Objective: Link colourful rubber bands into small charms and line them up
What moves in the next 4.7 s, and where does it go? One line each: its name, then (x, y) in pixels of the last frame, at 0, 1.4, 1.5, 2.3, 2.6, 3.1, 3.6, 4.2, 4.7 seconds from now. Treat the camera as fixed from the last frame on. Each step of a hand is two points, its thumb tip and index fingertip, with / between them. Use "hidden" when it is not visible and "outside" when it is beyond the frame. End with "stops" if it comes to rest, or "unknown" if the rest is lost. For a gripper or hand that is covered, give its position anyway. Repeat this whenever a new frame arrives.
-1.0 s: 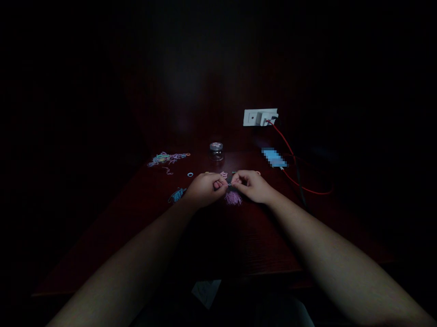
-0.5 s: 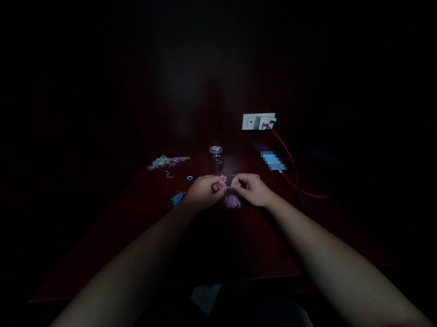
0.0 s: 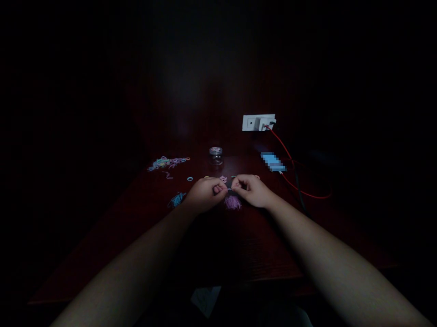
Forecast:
left hand: (225, 191)/(226, 192) (225, 196)/(227, 197) (224, 194)/(225, 196) (159, 178)/(160, 174) (167, 178)/(166, 174) (167, 173)/(168, 174) (166, 172)/(168, 172) (170, 173)/(173, 171) (167, 171)/(171, 171)
right hand: (233, 189)/(234, 191) (235, 191)/(235, 194) (236, 192)/(235, 195) (233, 200)/(236, 201) (233, 192)/(237, 196) (234, 186)/(237, 190) (236, 184)/(240, 188) stops

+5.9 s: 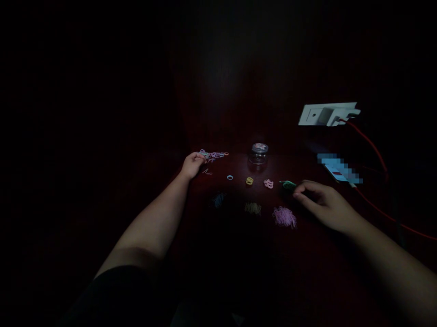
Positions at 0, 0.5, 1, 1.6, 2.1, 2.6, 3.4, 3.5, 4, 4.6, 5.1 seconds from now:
pink rubber band link: hidden hidden hidden (209, 161) (237, 157) (287, 191) (287, 190) (286, 191) stops
left hand: (204, 159)/(205, 160) (209, 160)/(209, 160) (209, 160)/(209, 159) (211, 162)/(209, 160) (234, 160)/(235, 157) (281, 192)/(284, 191) (282, 192)/(282, 188) (283, 194)/(281, 189) (284, 196)/(282, 196) stops
right hand: (294, 195)/(296, 199) (294, 195)/(296, 199) (293, 195)/(296, 199) (293, 195)/(296, 199) (302, 185)/(302, 188) (292, 197)/(287, 193) (294, 194)/(290, 192) (293, 194)/(289, 194) (293, 196)/(289, 195) (291, 202)/(288, 195) (293, 194)/(289, 193)

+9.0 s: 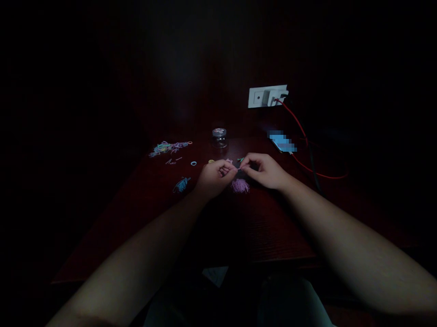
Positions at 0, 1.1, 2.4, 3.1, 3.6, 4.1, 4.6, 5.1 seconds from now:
right hand: (243, 170)/(241, 170) (264, 158)/(266, 159) (242, 174)/(243, 174) (243, 171)/(243, 173) (244, 171)/(245, 173) (245, 173)/(245, 174) (250, 170)/(249, 172) (273, 167)/(273, 168)

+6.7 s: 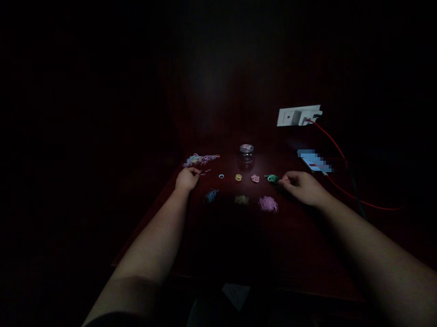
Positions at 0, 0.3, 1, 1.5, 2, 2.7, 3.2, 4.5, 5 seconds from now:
green and pink rubber band link: hidden hidden hidden (258, 182) (258, 187) stops
left hand: (199, 175)/(200, 174) (199, 175)/(199, 175) (206, 163)/(206, 165) (252, 184)/(252, 185) (259, 190)/(257, 186) (258, 187)/(258, 188) stops
right hand: (279, 182)/(285, 187) (279, 180)/(284, 186) (273, 181)/(278, 187) (262, 187)/(259, 182) (262, 188)/(261, 190) (263, 189)/(263, 191) (264, 191)/(263, 194) stops

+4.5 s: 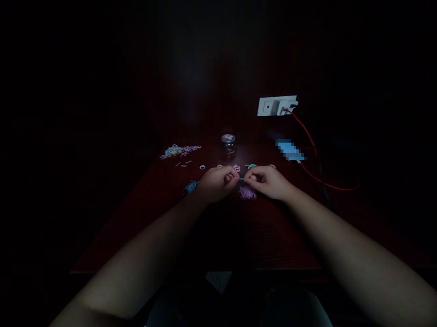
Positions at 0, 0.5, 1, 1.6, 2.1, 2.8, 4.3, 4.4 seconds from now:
green and pink rubber band link: (242, 179) (240, 178) (241, 178) (241, 180) (238, 178) (236, 180) (230, 178) (224, 176)
left hand: (237, 179)/(237, 180) (236, 178)/(235, 180) (236, 178)/(236, 180) (236, 180)/(236, 181) (231, 177)/(232, 179) (229, 181)/(230, 182) (227, 180)/(226, 182) (221, 178)/(221, 180)

